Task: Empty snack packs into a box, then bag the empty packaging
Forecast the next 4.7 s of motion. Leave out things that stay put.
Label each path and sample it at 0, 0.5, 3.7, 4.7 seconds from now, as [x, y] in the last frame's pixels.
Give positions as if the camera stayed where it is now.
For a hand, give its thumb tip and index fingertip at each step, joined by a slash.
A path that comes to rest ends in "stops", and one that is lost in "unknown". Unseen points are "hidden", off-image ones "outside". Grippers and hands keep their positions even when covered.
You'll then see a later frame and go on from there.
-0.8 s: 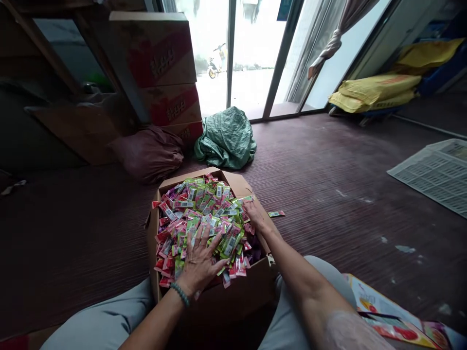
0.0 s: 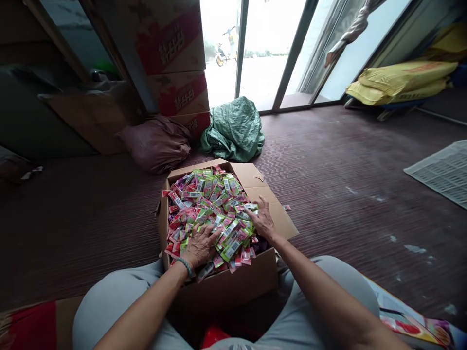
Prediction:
pile of green and pink snack packs: [210, 217] [209, 217] [220, 222] [210, 223]
single green and pink snack pack: [287, 207] [287, 207] [287, 180] hidden
left hand: [212, 246]/[221, 231] [208, 221]/[208, 204] [199, 195]/[194, 188] [189, 217]/[175, 208]
right hand: [246, 208]/[248, 201] [231, 233]/[233, 220] [285, 184]/[284, 181] [190, 193]/[191, 182]

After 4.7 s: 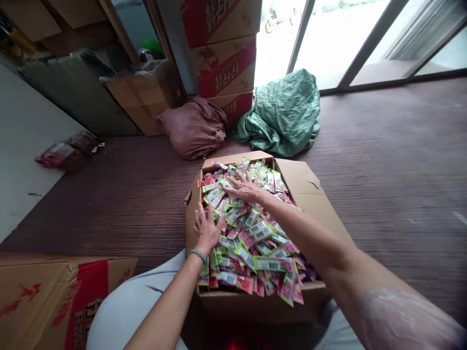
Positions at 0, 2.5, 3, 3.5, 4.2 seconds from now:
open brown cardboard box: [259, 243] [246, 207] [249, 206] [256, 219] [250, 216]
pile of green and pink snack packs: [247, 231] [244, 180] stops
left hand: [223, 217]/[208, 204] [173, 245]/[181, 233] [221, 215]/[198, 213] [203, 209]/[189, 202] [202, 208]/[189, 200]
right hand: [225, 191]/[227, 177] [342, 222]/[319, 213] [324, 204]/[332, 213] unknown

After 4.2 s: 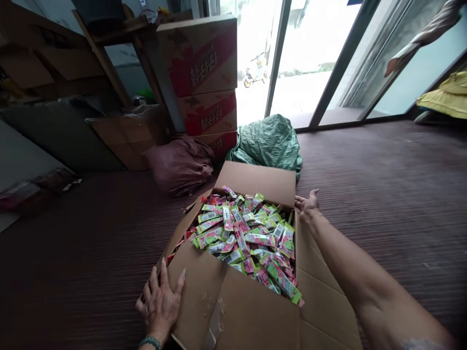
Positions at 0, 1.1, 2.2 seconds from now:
open brown cardboard box: [244, 267] [246, 295] [209, 283]
left hand: [179, 273]/[162, 261] [234, 251]/[231, 231] [74, 280]/[127, 252]
right hand: [313, 185]/[288, 197] [375, 340]/[357, 340] [238, 298]/[237, 266]

